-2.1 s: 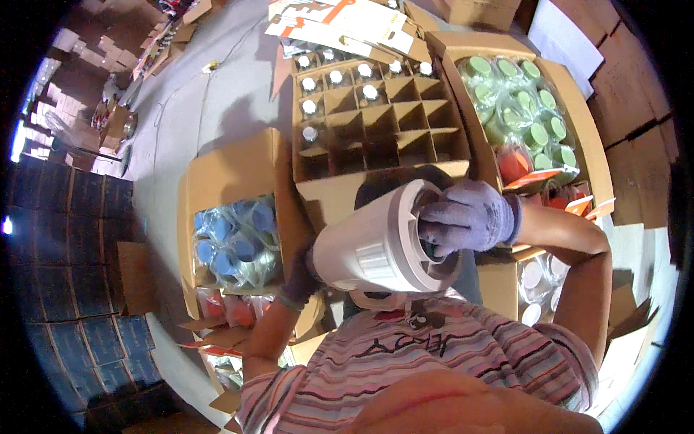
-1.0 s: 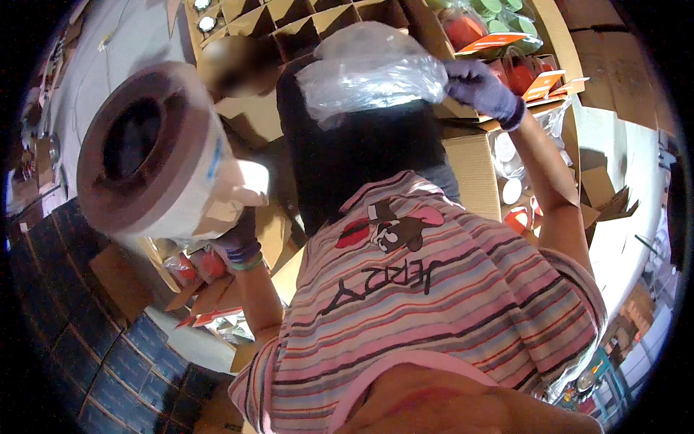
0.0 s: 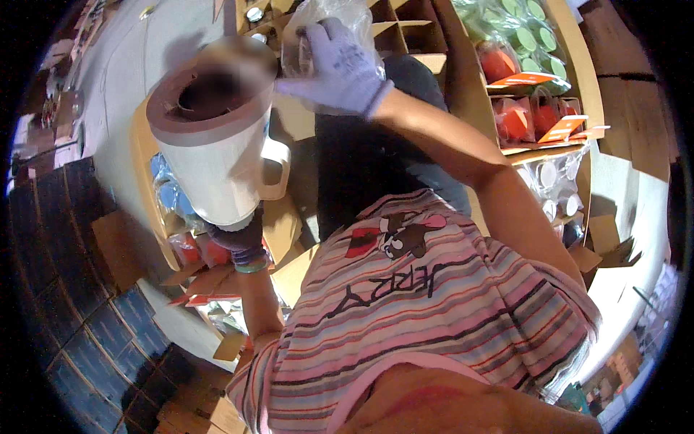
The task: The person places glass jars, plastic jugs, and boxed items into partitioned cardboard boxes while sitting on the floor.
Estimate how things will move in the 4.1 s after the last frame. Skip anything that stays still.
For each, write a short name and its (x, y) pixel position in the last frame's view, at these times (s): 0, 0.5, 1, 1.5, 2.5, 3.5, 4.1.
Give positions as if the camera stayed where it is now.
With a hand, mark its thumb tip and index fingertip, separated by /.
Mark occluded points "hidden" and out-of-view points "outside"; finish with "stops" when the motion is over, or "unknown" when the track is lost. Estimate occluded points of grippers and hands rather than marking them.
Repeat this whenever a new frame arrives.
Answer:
white thermos jug with mauve cap: (217, 152) (285, 105) (310, 105) (359, 110) (373, 117) stops
clear plastic bag: (325, 38) (333, 43) (363, 71) (381, 73) (366, 77) stops
left hand: (253, 203)/(210, 191) (189, 178)/(205, 155) (215, 132)/(217, 116) (363, 190)/(390, 186) (312, 112)/(297, 93) (320, 105)/(309, 91) (292, 6)/(294, 6)
right hand: (291, 79)/(308, 38) (364, 82)/(358, 74) (372, 134)/(370, 128) (391, 27)/(380, 22) outside outside (390, 41)/(376, 28)

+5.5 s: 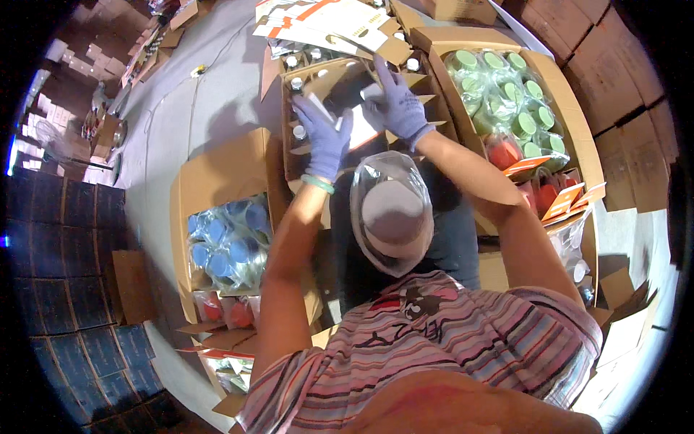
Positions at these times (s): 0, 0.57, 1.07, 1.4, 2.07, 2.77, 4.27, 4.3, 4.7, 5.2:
orange and white product box: (349, 109) (348, 101) (348, 94) (353, 94) (348, 122) (367, 68) (374, 117) (372, 119) (386, 104) (391, 116)
left hand: (339, 111)/(295, 95) (362, 111)/(317, 93) (360, 101)/(348, 81) (331, 102)/(316, 95) (314, 117)/(318, 114) (358, 112)/(325, 75) (343, 114)/(328, 97) (356, 121)/(337, 100) (389, 138)/(377, 104) (377, 128)/(378, 97)
right hand: (369, 102)/(382, 54) (369, 113)/(352, 94) (339, 53)/(330, 43) (349, 89)/(324, 62) (369, 61)/(362, 71) (404, 104)/(407, 69) (401, 124)/(391, 116) (400, 126)/(390, 118) (396, 117)/(398, 101) (434, 261)/(434, 237)

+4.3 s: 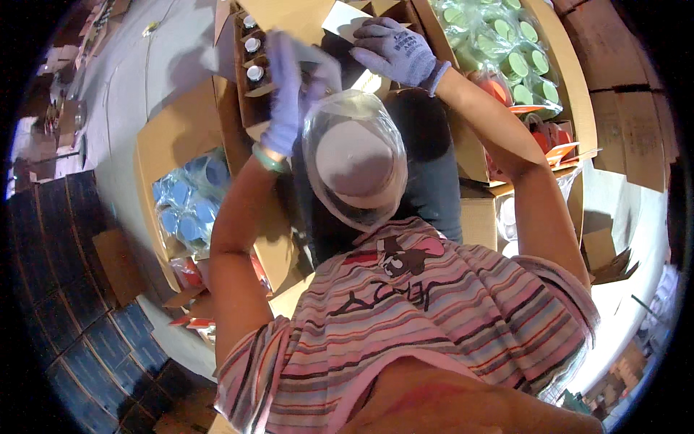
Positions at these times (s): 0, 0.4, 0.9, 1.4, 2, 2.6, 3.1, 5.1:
white thermos jug with mauve cap: (356, 163) (356, 163) (356, 163) (356, 173) (355, 187) (386, 136) (358, 148) (327, 92)
clear plastic bag: (356, 122) (356, 122) (356, 122) (352, 145) (371, 176) (428, 122) (364, 121) (344, 81)
orange and white product box: (331, 52) (347, 34) (357, 47) (350, 9) (347, 22) (346, 30) (344, 36) (340, 92)
left hand: (309, 57)/(286, 34) (353, 74)/(337, 34) (340, 61)/(340, 26) (363, 42)/(381, 32) (370, 36)/(381, 33) (364, 69)/(370, 52) (339, 72)/(338, 50) (293, 83)/(296, 79)
right hand: (366, 59)/(354, 50) (361, 49)/(364, 31) (409, 213)/(409, 185) (378, 217)/(374, 195) (356, 225)/(349, 206) (468, 141)/(469, 124) (384, 123)/(372, 99) (383, 101)/(364, 68)

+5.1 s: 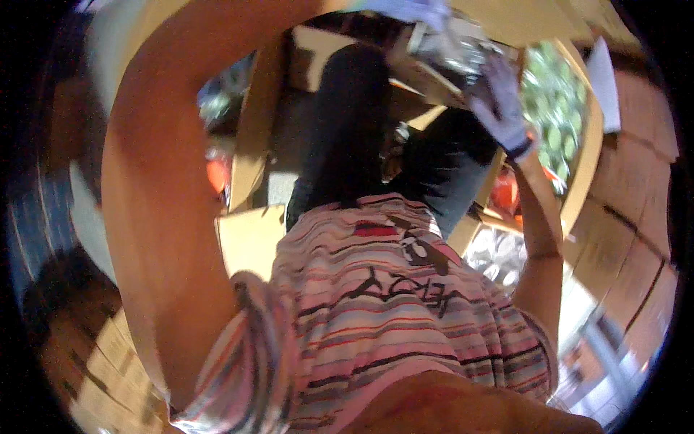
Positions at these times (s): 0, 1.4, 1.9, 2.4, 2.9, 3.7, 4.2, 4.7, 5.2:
white thermos jug with mauve cap: (447, 52) hidden (164, 120) (209, 123) (223, 117) (213, 110) stops
clear plastic bag: (458, 54) hidden (162, 114) (207, 119) (221, 113) (214, 108) stops
orange and white product box: (450, 60) (191, 97) (188, 122) (214, 129) (224, 126) (209, 116) stops
cream thermos jug with blue cap: (199, 87) (199, 87) (199, 87) (199, 87) (199, 87) (199, 87) (194, 69) (205, 30) (451, 139)
clear plastic bag: hidden hidden hidden hidden hidden (209, 91) (205, 79) (234, 58) (431, 154)
left hand: (423, 20)/(426, 19) (149, 78)/(141, 76) (204, 124)/(199, 117) (259, 119)/(236, 104) (255, 127)/(239, 121) (199, 96)/(197, 96) (189, 88)/(181, 88) (230, 105)/(222, 78) (405, 140)/(401, 88)
right hand: (474, 95)/(484, 61) (231, 141)/(230, 97) (237, 139)/(239, 127) (270, 68)/(274, 62) (266, 79)/(268, 69) (277, 123)/(257, 102) (271, 125)/(252, 104) (255, 82)/(264, 40) (463, 165)/(480, 144)

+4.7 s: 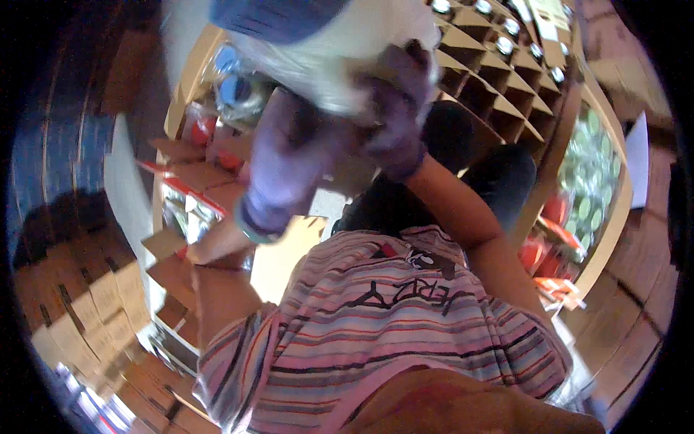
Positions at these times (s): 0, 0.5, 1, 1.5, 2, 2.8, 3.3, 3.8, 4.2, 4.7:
cream thermos jug with blue cap: (325, 49) (498, 194) (490, 195) (479, 188) (417, 124) (478, 187) (487, 217) (485, 245) stops
clear plastic bag: (342, 81) (478, 202) (496, 219) (487, 203) (449, 203) (465, 188) stops
round blue jug base: hidden hidden (549, 207) (529, 188) (477, 127) (527, 230) (572, 194) (531, 163) (489, 166) (492, 166)
silvery glass flask liner: (424, 27) (424, 27) (424, 27) (424, 27) (424, 27) (424, 27) (424, 27) (424, 27) (406, 21) (416, 19)
left hand: (334, 123)/(327, 95) (458, 187)/(464, 140) (436, 216)/(459, 152) (411, 186)/(421, 112) (295, 129)/(305, 102) (404, 139)/(412, 117) (416, 229)/(468, 185) (489, 149)/(492, 147) (415, 35)/(418, 17) (409, 16)/outside
right hand: (347, 106)/(366, 71) (503, 218)/(520, 201) (492, 220)/(497, 215) (486, 207)/(496, 196) (482, 210)/(489, 194) (500, 263)/(554, 206) (548, 223)/(568, 177) (530, 192)/(547, 118) (482, 184)/(488, 141) (522, 155)/(541, 122)

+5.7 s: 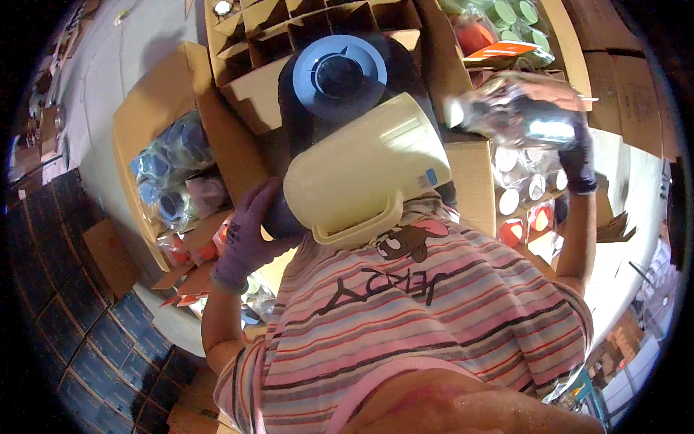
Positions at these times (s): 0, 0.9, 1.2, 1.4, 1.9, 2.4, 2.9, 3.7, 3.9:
cream thermos jug with blue cap: (367, 168) (371, 168) (348, 171) hidden hidden hidden hidden (301, 109) (298, 98)
round blue jug base: (339, 77) (339, 77) (339, 77) (339, 77) (316, 71) (317, 92) (347, 109) (389, 61) (400, 56)
left hand: (305, 241)/(285, 180) (286, 198)/(268, 166) (277, 202)/(260, 175) unknown
right hand: (559, 128)/(563, 104) (436, 174)/(420, 130) (408, 161)/(391, 118) (355, 86)/(332, 50) (345, 103)/(291, 64) (374, 155)/(275, 32) (386, 158)/(304, 64) (378, 61)/(357, 39) (391, 61)/(372, 24)

